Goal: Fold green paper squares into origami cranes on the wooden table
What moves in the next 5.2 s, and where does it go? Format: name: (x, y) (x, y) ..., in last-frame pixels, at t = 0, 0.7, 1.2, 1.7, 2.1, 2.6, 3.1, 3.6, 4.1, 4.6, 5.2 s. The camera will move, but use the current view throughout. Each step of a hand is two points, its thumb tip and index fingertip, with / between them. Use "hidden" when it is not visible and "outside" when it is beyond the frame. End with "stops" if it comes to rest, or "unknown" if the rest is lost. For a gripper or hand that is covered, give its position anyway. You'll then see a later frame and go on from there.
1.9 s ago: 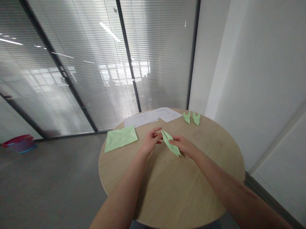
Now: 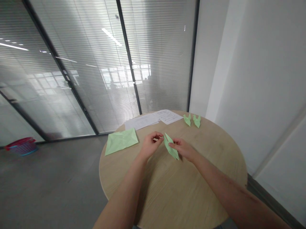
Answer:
green origami crane: (171, 147) (171, 147) (168, 147) (169, 147) (169, 147) (170, 145) (168, 145) (170, 143) (166, 142) (167, 139) (171, 141)
left hand: (163, 138)/(164, 137) (164, 135)/(164, 136) (163, 136)/(162, 138) (164, 135)/(164, 138) (166, 137)/(166, 139) (166, 140)/(165, 143) (167, 139)/(166, 141) (164, 138)/(164, 139) (166, 137)/(163, 139) (170, 140)/(165, 145) (172, 143)/(168, 149)
right hand: (167, 145)/(168, 146) (167, 145)/(167, 146) (166, 145)/(167, 148) (167, 145)/(169, 148) (168, 143)/(168, 143) (172, 139)/(172, 139) (170, 142)/(168, 138) (172, 139)/(173, 142) (171, 140)/(175, 143) (171, 141)/(173, 143) (172, 138)/(171, 140)

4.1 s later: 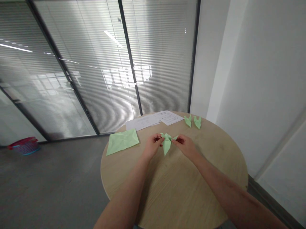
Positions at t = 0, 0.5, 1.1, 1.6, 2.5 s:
left hand: (166, 138)/(164, 140) (170, 141)/(166, 146) (173, 144)/(169, 149) (172, 144)/(169, 149) (168, 139)/(167, 144)
right hand: (172, 141)/(176, 144) (172, 142)/(174, 144) (173, 139)/(172, 141) (175, 138)/(174, 139) (172, 141)/(172, 138)

